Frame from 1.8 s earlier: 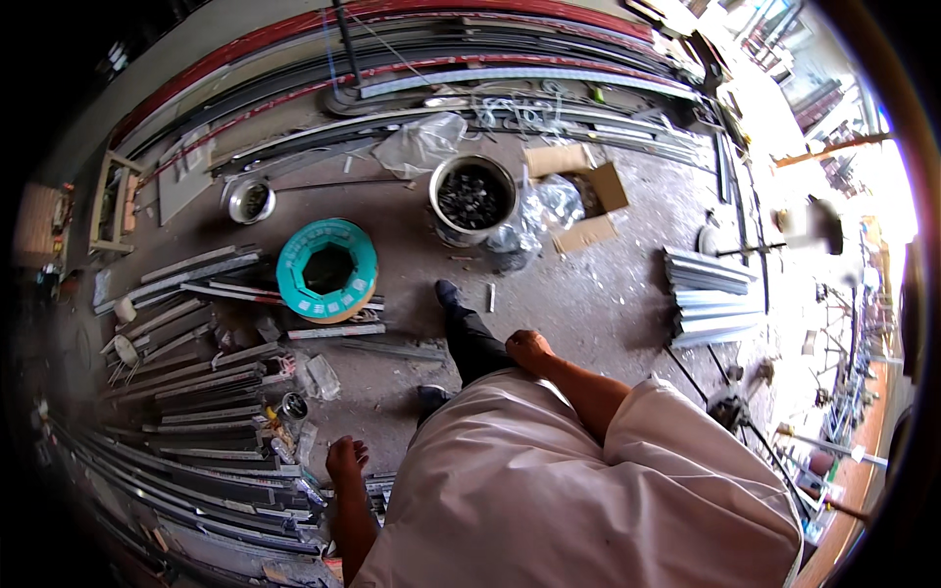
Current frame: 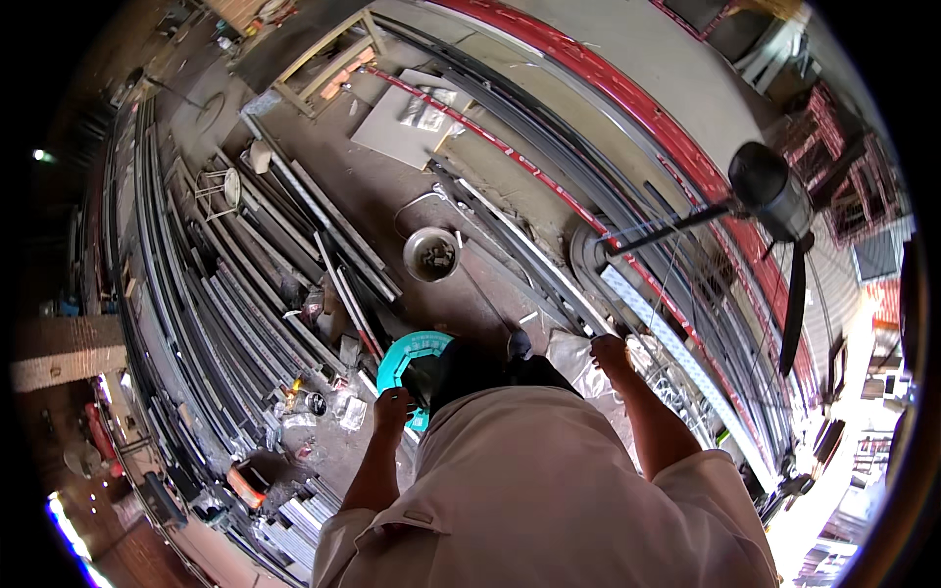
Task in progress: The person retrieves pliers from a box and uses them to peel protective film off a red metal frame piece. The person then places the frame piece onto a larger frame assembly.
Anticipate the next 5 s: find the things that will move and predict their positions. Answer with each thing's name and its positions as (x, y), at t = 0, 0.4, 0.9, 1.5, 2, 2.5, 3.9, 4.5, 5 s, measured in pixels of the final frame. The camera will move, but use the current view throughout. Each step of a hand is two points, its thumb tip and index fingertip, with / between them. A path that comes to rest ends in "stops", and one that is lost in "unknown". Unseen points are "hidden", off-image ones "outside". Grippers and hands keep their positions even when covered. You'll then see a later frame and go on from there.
left hand: (404, 391)/(406, 392) (392, 322)/(398, 327) (370, 211)/(376, 219) (397, 165)/(402, 170) (402, 82)/(405, 90) (379, 66)/(380, 73) outside outside outside
right hand: (591, 342)/(589, 346) (577, 266)/(573, 274) (564, 191)/(561, 199) (552, 78)/(553, 85) (548, 53)/(547, 59) (530, 16)/(529, 23) outside outside outside

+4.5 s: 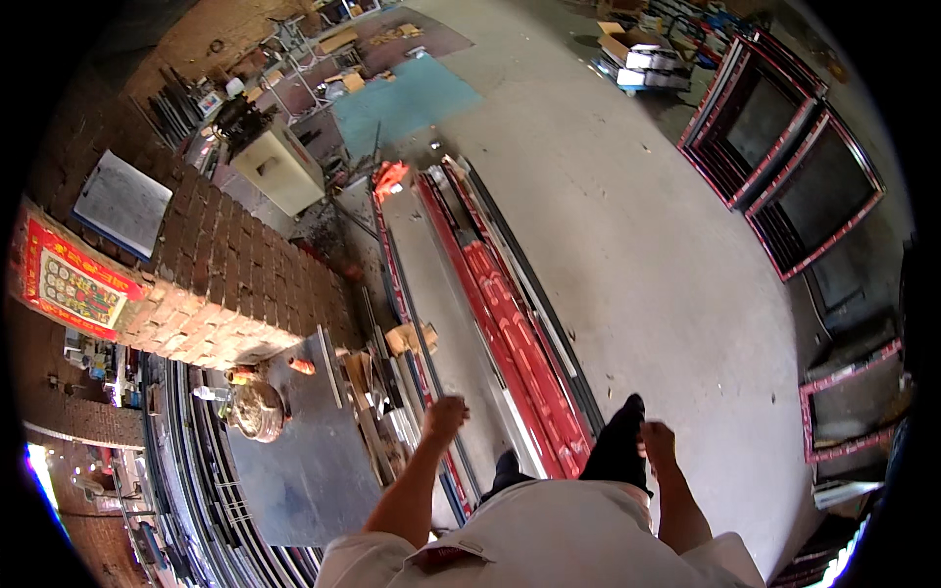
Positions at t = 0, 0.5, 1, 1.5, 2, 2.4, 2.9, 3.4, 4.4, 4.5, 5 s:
left hand: (470, 401)/(474, 406) (531, 417)/(532, 425) (560, 229)/(560, 234) (560, 128)/(556, 131) (570, 112)/(567, 117) (550, 76)/(550, 79) (546, 26)/(547, 30) (534, 29)/(533, 33) (573, 6)/(571, 8) (584, 4)/(582, 5) (665, 4)/(666, 9)
right hand: (649, 430)/(646, 432) (706, 306)/(707, 308) (696, 255)/(698, 259) (686, 173)/(683, 176) (664, 101)/(663, 105) (639, 75)/(638, 77) (621, 59)/(620, 62) (609, 24)/(608, 28) (626, 25)/(624, 27) (633, 23)/(631, 25) (639, 30)/(637, 32)

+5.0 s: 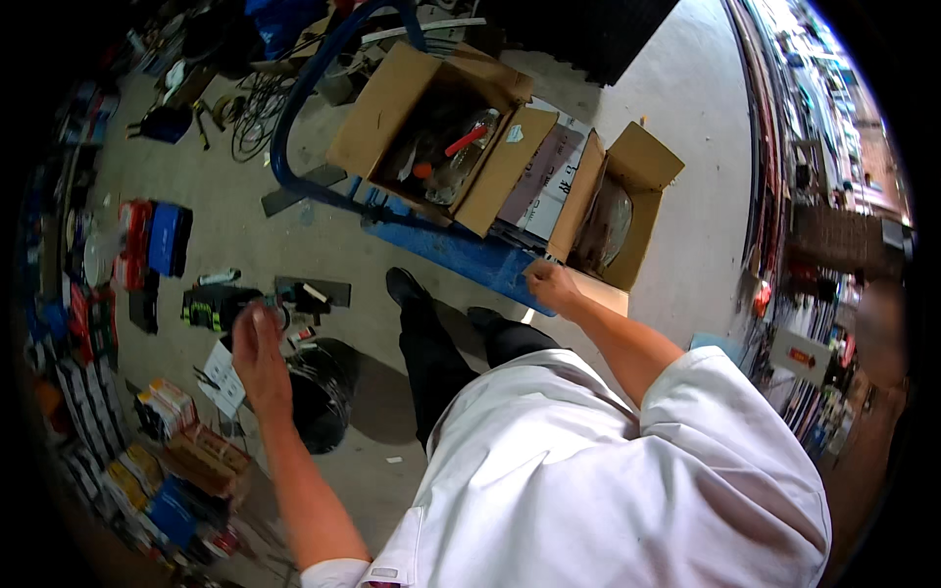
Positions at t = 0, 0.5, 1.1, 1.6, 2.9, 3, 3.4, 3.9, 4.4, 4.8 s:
clear plastic bag of small parts: (412, 162) (412, 162) (412, 162) (412, 162) (411, 190) (441, 178) (477, 155) (474, 122) (488, 141) (482, 144)
red-handled tool: (466, 140) (466, 140) (468, 139) (467, 161) (455, 166) stops
left hand: (263, 315)/(265, 303) (324, 95)/(302, 88) (282, 111)/(249, 104) (278, 108)/(241, 109) (273, 108)/(242, 108) (272, 113)/(243, 112) (276, 111)/(244, 110) (276, 108)/(246, 110) (282, 106)/(255, 111) (311, 98)/(288, 95)
right hand: (530, 281)/(530, 284) (439, 218)/(444, 226) (442, 149)/(452, 158) (444, 176)/(452, 183) (432, 202)/(434, 204) (457, 193)/(454, 195) (495, 159)/(492, 156) (475, 132)/(480, 124) (452, 131)/(459, 131) (458, 126)/(466, 124)

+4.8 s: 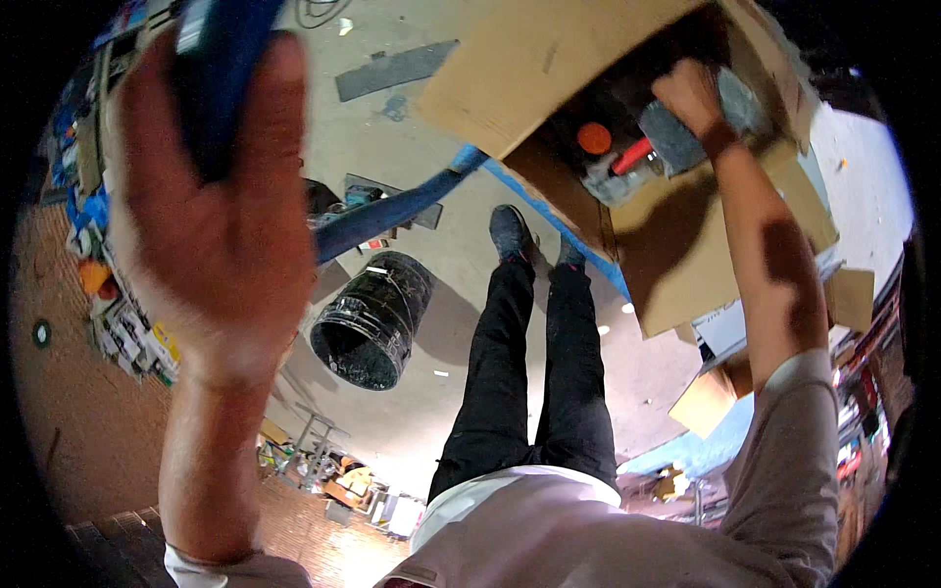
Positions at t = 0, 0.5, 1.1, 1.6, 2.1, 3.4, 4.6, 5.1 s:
metal pliers: hidden (256, 278) (256, 278) (256, 278) (256, 278) (253, 276) (272, 448) (390, 560)
left hand: (296, 61)/(229, 50) (356, 35)/(294, 33) (358, 223)/(302, 169) (399, 413)/(407, 413) (392, 434)/(398, 430) (263, 271)/(264, 269) (281, 435)/(289, 436) (391, 545)/(407, 538)
right hand: (664, 81)/(675, 80) (618, 179)/(626, 149) (590, 353)/(590, 339) (477, 372)/(487, 369) (408, 373)/(419, 366) (343, 404)/(349, 400) (291, 437)/(283, 432) (407, 547)/(409, 536)

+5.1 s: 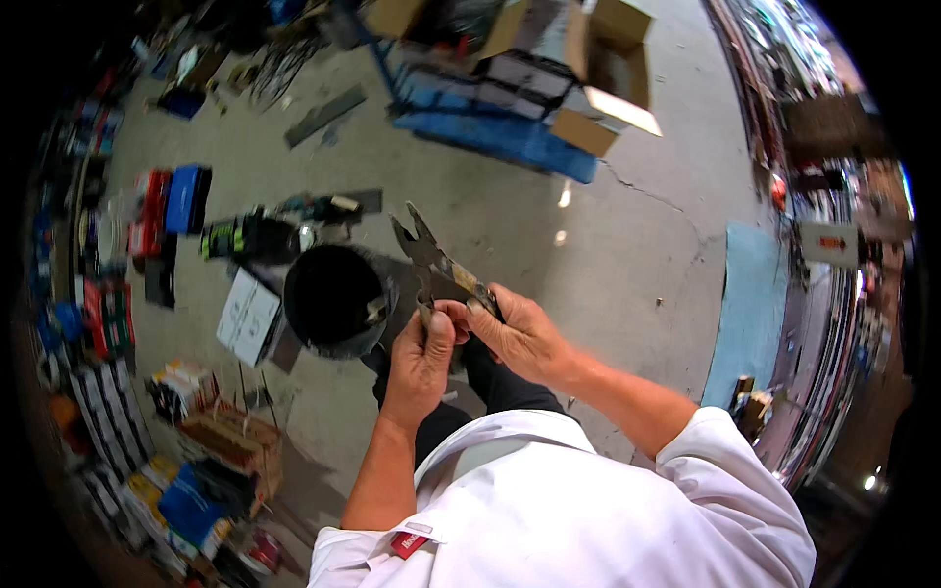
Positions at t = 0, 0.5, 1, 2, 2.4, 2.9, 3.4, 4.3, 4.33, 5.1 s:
metal pliers: (438, 272) (777, 188) (825, 181) (814, 44) (775, 0) hidden hidden hidden hidden hidden
left hand: (439, 321)/(465, 312) (687, 239)/(673, 237) (759, 177)/(745, 180) (788, 54)/(786, 52) (758, 5)/(755, 4) outside outside unknown
right hand: (471, 311)/(467, 317) (696, 240)/(672, 247) (777, 194)/(762, 185) (800, 56)/(794, 48) (770, 9)/outside outside unknown

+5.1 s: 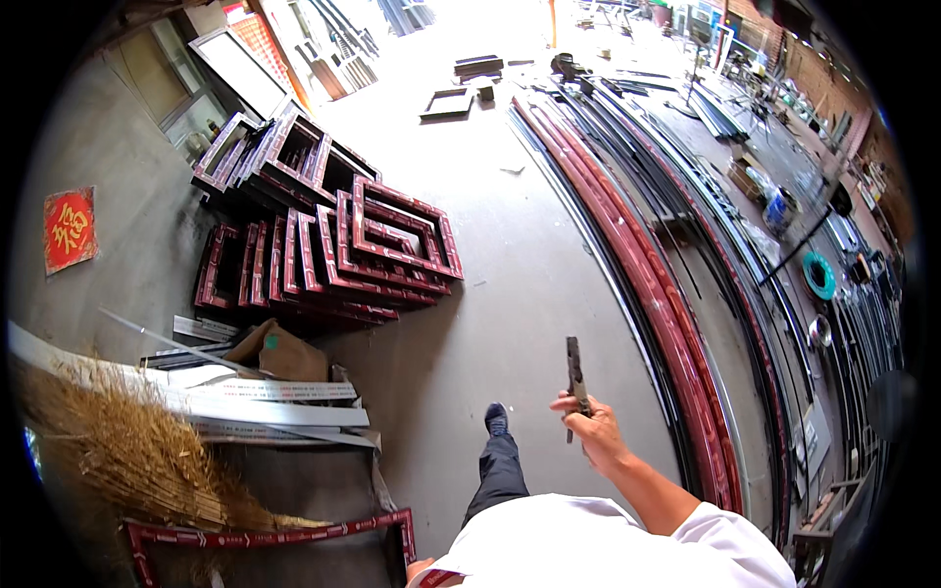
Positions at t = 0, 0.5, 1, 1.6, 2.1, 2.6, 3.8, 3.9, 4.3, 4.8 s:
metal pliers: (576, 382) (554, 206) (520, 99) (510, 65) (510, 42) (514, 42) (534, 47) (533, 49) (526, 71) (526, 72)
left hand: (431, 549)/(433, 555) (416, 232)/(420, 240) (434, 252)/(437, 260) (432, 91)/(433, 95) (435, 115)/(434, 118) (445, 71)/(444, 75) (513, 33)/(513, 36) (518, 35)/(517, 38) (517, 76)/(515, 79) (510, 96)/(512, 98)
right hand: (568, 421)/(561, 419) (546, 218)/(540, 221) (516, 103)/(512, 110) (505, 66)/(501, 71) (505, 43)/(503, 46) (511, 42)/(508, 44) (529, 45)/(527, 47) (529, 46)/(527, 49) (521, 68)/(521, 71) (521, 68)/(521, 70)

